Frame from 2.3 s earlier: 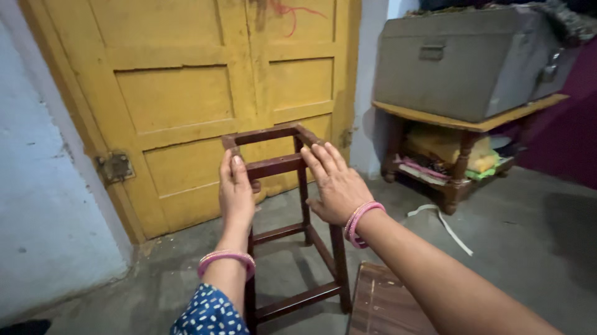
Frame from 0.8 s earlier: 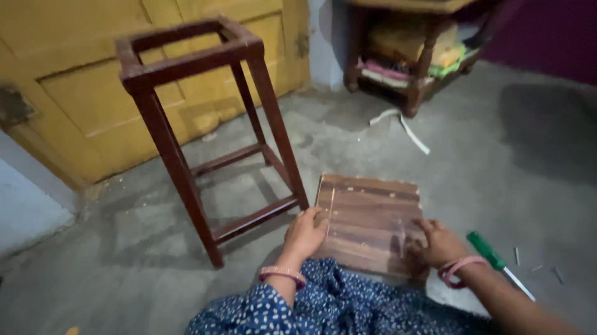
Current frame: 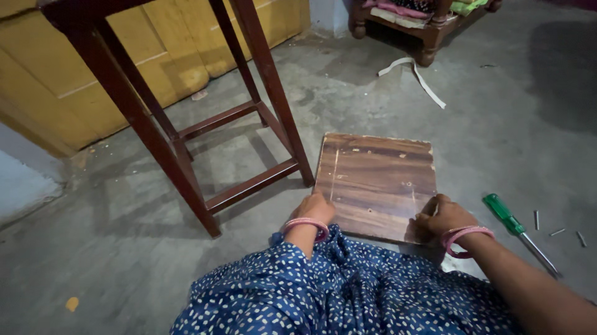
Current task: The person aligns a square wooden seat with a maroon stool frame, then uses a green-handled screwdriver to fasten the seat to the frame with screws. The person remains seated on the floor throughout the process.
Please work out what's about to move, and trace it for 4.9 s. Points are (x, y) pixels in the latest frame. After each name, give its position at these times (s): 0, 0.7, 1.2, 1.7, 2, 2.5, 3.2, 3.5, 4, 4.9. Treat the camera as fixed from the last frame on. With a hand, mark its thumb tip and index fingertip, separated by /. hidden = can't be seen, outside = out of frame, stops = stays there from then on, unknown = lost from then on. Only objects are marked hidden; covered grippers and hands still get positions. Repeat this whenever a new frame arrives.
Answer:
square wooden seat: (376, 186) (378, 184) (395, 175) (425, 132) hidden hidden hidden hidden (416, 108) (371, 125)
left hand: (329, 203)/(318, 195) (320, 199)/(318, 192) (325, 186)/(327, 189) (331, 166)/(336, 167) (320, 147)/(328, 151) (327, 145)/(327, 136) (325, 157)/(317, 150) (326, 151)/(313, 146) (324, 158)/(318, 154) (325, 153)/(326, 157)
right hand: (418, 218)/(433, 209) (428, 199)/(436, 206) (453, 180)/(448, 186) (462, 164)/(451, 165) (484, 137)/(461, 156) (499, 135)/(496, 143) (478, 142)/(483, 144) (460, 155)/(466, 143) (446, 174)/(456, 168) (422, 178)/(459, 165)

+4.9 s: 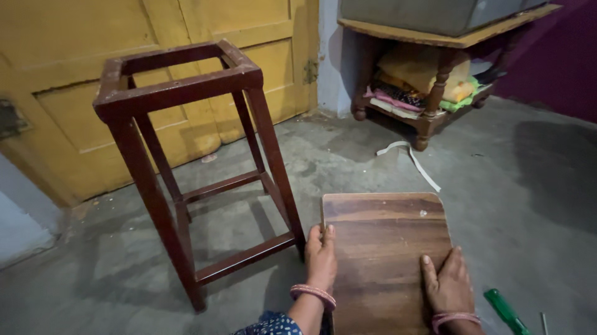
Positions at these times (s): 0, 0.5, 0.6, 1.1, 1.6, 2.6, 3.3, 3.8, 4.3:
square wooden seat: (387, 265) (397, 263) (401, 266) (414, 267) (420, 268) (427, 268) (450, 248) (429, 264) (405, 272)
left hand: (331, 227)/(332, 230) (334, 225)/(340, 222) (334, 227)/(342, 223) (355, 229)/(360, 224) (358, 229)/(364, 222) (370, 235)/(371, 230) (364, 252)/(366, 234) (377, 258)/(377, 234) (370, 253)/(371, 229)
right hand: (425, 258)/(460, 247) (340, 293)/(362, 242) (334, 300)/(348, 248) (434, 226)/(467, 204) (360, 250)/(372, 212) (491, 233)/(490, 248) (535, 154)/(518, 185) (378, 224)/(394, 218) (376, 219)/(382, 218)

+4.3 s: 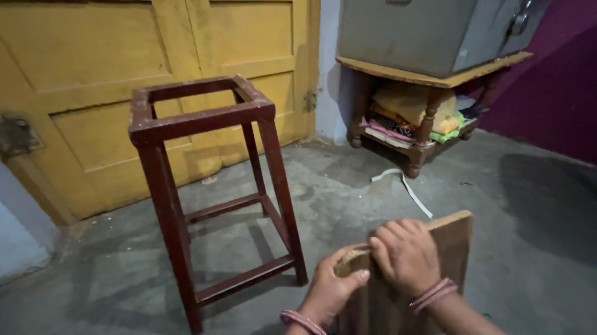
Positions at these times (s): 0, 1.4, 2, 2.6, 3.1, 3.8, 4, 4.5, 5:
square wooden seat: (401, 293) (408, 262) (408, 265) (409, 263) (407, 271) (436, 265) (439, 270) (436, 295) (426, 273)
left hand: (368, 274)/(368, 250) (298, 239)/(316, 236) (290, 249)/(315, 245) (295, 245)/(321, 244) (298, 244)/(317, 248) (307, 248)/(333, 253) (308, 253)/(341, 271) (321, 256)/(332, 257) (312, 242)/(330, 241)
right hand: (373, 241)/(379, 240) (526, 259)/(512, 265) (533, 260)/(522, 263) (530, 264)/(519, 267) (525, 272)/(497, 275) (570, 276)/(557, 270) (563, 268)/(547, 260) (559, 263)/(542, 253) (555, 259)/(517, 255)

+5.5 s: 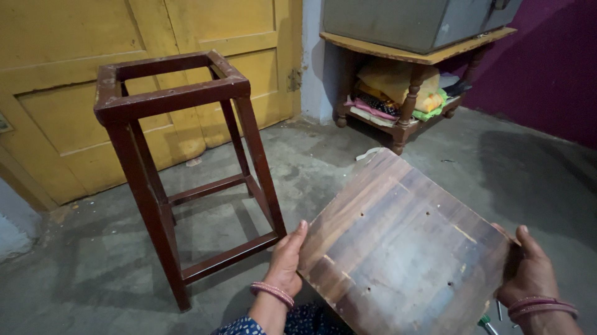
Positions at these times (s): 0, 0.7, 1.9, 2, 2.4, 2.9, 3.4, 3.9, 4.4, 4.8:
square wooden seat: (406, 249) (403, 243) (380, 251) (382, 245) (386, 236) (391, 229) (389, 245) (398, 248) (427, 240) (408, 248)
left hand: (303, 222)/(310, 230) (324, 228)/(327, 246) (326, 276)/(317, 264) (329, 277)/(313, 260) (329, 272)/(308, 251) (327, 256)/(317, 244) (314, 243)/(315, 247) (311, 250)/(304, 245) (223, 219)/(226, 214) (247, 236)/(248, 235)
right hand: (528, 229)/(494, 231) (494, 221)/(482, 230) (436, 258)/(439, 253) (441, 260)/(447, 255) (446, 251)/(453, 236) (444, 246)/(457, 235) (447, 247)/(439, 235) (456, 246)/(447, 237) (482, 241)/(478, 232) (457, 247)/(456, 238)

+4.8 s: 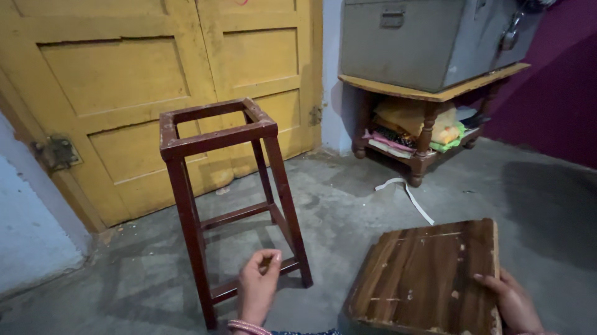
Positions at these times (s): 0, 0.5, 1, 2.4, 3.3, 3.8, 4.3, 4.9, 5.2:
square wooden seat: (431, 276) (402, 285) (393, 295) (395, 299) (399, 299) (396, 300) (348, 276) stops
left hand: (278, 257)/(279, 257) (289, 257)/(287, 251) (300, 261)/(297, 258) (336, 304)/(334, 298) (351, 315)/(343, 309) (351, 313)/(344, 304) (327, 267)/(321, 255) (178, 185)/(149, 171) (179, 137)/(155, 140)
right hand: (480, 277)/(480, 268) (453, 282)/(451, 277) (450, 295)/(442, 299) (447, 311)/(462, 306) (439, 316)/(455, 300) (436, 322)/(450, 302) (421, 328)/(425, 300) (317, 223)/(314, 201) (265, 162)/(263, 116)

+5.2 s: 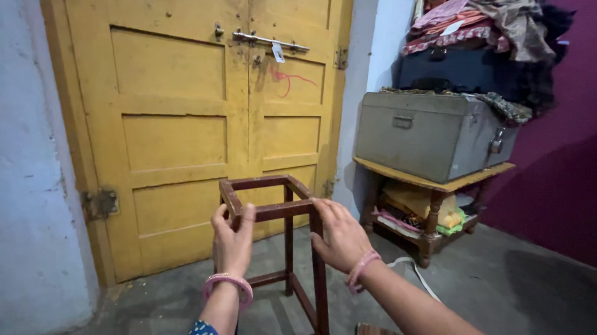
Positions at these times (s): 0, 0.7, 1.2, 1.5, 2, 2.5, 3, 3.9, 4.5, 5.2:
maroon stool frame: (271, 261) (268, 260) (278, 266) (279, 270) (302, 272) (312, 266) (318, 258) (322, 256) (320, 255) (330, 255)
left hand: (250, 208)/(223, 207) (237, 212)/(222, 211) (252, 241)/(237, 227) (252, 240)/(256, 237) (273, 235)/(277, 235) (285, 226)/(268, 208) (301, 214)/(286, 194) (311, 217)/(296, 193) (305, 199)/(293, 189) (319, 185)/(319, 181)
right hand: (315, 236)/(317, 199) (300, 245)/(306, 206) (327, 272)/(331, 227) (335, 282)/(337, 243) (366, 303)/(368, 256) (376, 322)/(380, 274) (371, 308)/(383, 268) (389, 300)/(388, 268) (347, 267)/(360, 248) (357, 274)/(371, 255)

